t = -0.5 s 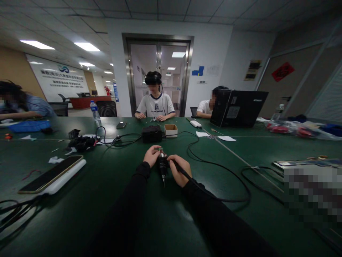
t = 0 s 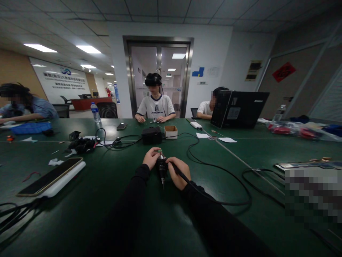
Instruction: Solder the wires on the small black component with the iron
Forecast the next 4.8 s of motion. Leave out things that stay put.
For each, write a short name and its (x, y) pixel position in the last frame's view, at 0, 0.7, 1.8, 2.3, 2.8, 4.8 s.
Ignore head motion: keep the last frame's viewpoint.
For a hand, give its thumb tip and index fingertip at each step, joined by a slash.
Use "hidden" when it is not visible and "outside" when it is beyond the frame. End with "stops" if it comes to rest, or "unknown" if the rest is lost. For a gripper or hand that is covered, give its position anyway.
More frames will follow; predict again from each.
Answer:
corded black soldering iron: (178, 171) (179, 169) (180, 169) (182, 166) (183, 168) (184, 166)
left hand: (161, 154)/(160, 150) (162, 153)/(161, 150) (162, 153)/(160, 150) (159, 154)/(160, 154) (165, 161)/(164, 153) unknown
right hand: (170, 164)/(166, 164) (172, 162)/(167, 163) (171, 162)/(167, 163) (175, 158)/(172, 158) (175, 162)/(172, 162) (177, 160)/(174, 160)

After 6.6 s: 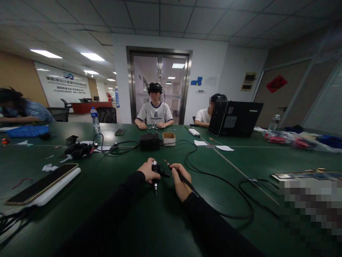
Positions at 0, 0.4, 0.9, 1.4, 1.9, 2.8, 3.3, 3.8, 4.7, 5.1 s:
corded black soldering iron: (180, 175) (178, 174) (178, 174) (177, 176) (172, 178) stops
left hand: (159, 178)/(155, 162) (162, 173)/(154, 161) (157, 158)/(157, 164) (153, 160)/(155, 156) stops
right hand: (174, 169)/(170, 169) (173, 169)/(169, 169) (172, 169)/(168, 169) (170, 171)/(166, 170) (165, 171)/(160, 170) stops

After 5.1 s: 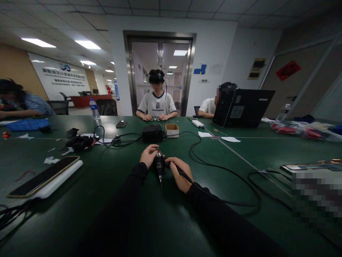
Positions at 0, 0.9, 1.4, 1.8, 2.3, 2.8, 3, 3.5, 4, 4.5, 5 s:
corded black soldering iron: (179, 171) (181, 167) (181, 166) (180, 166) (180, 166) (179, 167) (179, 167) (179, 166) (179, 167) (182, 165) (183, 165)
left hand: (157, 152)/(158, 147) (156, 151)/(158, 149) (155, 152)/(158, 152) (156, 151)/(158, 153) (155, 152)/(158, 153) (155, 152)/(158, 153) (155, 152)/(158, 153) (155, 152)/(158, 154) (155, 152)/(158, 153) (161, 152)/(157, 151) (163, 170)/(159, 155)
right hand: (172, 163)/(165, 163) (174, 160)/(168, 159) (175, 160)/(169, 158) (174, 160)/(168, 159) (174, 160)/(168, 159) (173, 160)/(167, 158) (173, 160)/(168, 157) (173, 160)/(167, 157) (173, 160)/(167, 157) (177, 158)/(171, 155) (177, 158)/(172, 155)

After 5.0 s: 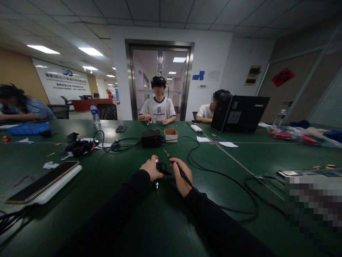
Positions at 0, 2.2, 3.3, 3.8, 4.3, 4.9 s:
black cylindrical component with metal tip: (158, 173) (70, 194) (68, 204) hidden hidden (145, 175)
left hand: (161, 175)/(158, 160) (117, 207)/(123, 178) (71, 210)/(81, 184) unknown

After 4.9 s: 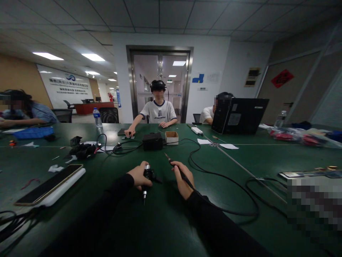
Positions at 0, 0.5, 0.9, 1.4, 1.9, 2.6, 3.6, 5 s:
black cylindrical component with metal tip: (147, 178) (160, 172) stops
corded black soldering iron: (181, 173) (181, 173) (181, 173) (181, 173) (180, 174) (179, 176) (174, 177) (176, 177)
left hand: (151, 184)/(149, 167) (167, 177)/(161, 161) (157, 155)/(154, 158) (157, 157)/(158, 158) (157, 158)/(157, 156) stops
right hand: (176, 167)/(171, 164) (176, 167)/(171, 164) (176, 167)/(171, 164) (176, 167)/(171, 164) (175, 168)/(170, 165) (173, 170)/(168, 168) (169, 172)/(163, 169) (171, 171)/(166, 170)

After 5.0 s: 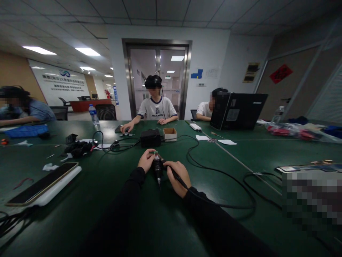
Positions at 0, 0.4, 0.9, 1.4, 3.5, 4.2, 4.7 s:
black cylindrical component with metal tip: (158, 168) (157, 168) (158, 169) (158, 170) (74, 204) (158, 170) (157, 172)
corded black soldering iron: (174, 173) (174, 174) (175, 174) (177, 172) (182, 169) stops
left hand: (156, 156)/(156, 152) (156, 156)/(155, 152) (156, 155)/(156, 152) (154, 155)/(154, 154) (82, 207)/(86, 184) (163, 177)/(159, 158) (156, 153)/(154, 155)
right hand: (169, 168)/(163, 166) (168, 169)/(162, 167) (169, 168)/(164, 166) (172, 166)/(167, 164) (177, 163)/(172, 162) stops

